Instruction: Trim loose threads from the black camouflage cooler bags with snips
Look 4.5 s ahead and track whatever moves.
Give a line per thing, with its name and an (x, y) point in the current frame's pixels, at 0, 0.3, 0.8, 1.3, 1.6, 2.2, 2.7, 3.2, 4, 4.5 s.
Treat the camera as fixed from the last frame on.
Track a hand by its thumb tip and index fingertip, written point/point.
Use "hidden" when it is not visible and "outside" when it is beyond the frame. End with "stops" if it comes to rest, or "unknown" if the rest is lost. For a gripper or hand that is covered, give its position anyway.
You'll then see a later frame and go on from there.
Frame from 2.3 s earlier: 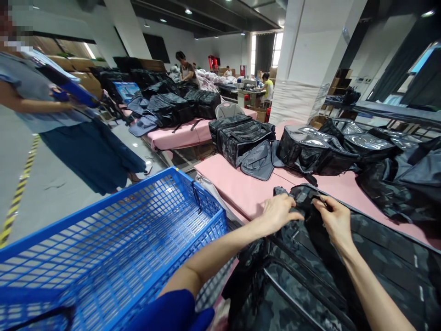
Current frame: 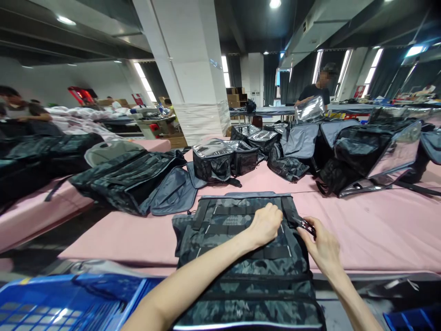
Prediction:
black thread snips: (306, 226) (291, 224) (308, 228) (291, 229) (319, 213) (314, 215) (311, 216) (304, 213) (310, 220) (307, 222)
left hand: (278, 220)/(278, 222) (278, 216)/(278, 222) (279, 217)/(279, 213) (276, 207)/(279, 217) (279, 210)/(283, 206) (292, 213)/(296, 212) (292, 213)/(295, 212) (293, 215)/(295, 213) (289, 211)/(293, 213) (290, 215)/(291, 215)
right hand: (302, 228)/(303, 220) (291, 224)/(291, 220) (305, 226)/(302, 224) (295, 226)/(293, 221) (308, 206)/(311, 218) (308, 216)/(313, 211) (308, 216)/(310, 213) (303, 214)/(305, 213) (312, 221)/(313, 219) (309, 223)/(309, 222)

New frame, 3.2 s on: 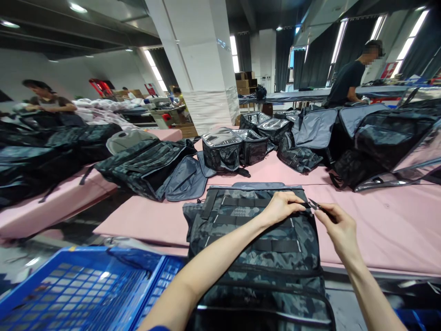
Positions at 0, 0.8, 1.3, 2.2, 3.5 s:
black thread snips: (318, 208) (325, 216) (321, 218) (321, 219) (333, 205)
right hand: (317, 209)/(319, 208) (327, 217)/(328, 216) (323, 219)/(323, 217) (323, 220)/(324, 222) (328, 205)/(325, 205)

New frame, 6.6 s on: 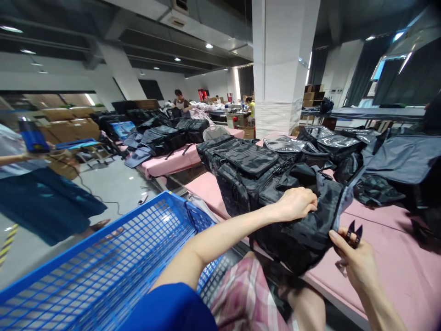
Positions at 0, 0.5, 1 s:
black thread snips: (353, 237) (322, 212) (361, 216)
left hand: (315, 208)/(314, 210) (311, 202)/(309, 206) (317, 183)/(317, 202)
right hand: (330, 231)/(333, 232) (328, 214)/(329, 210) (341, 209)/(348, 207)

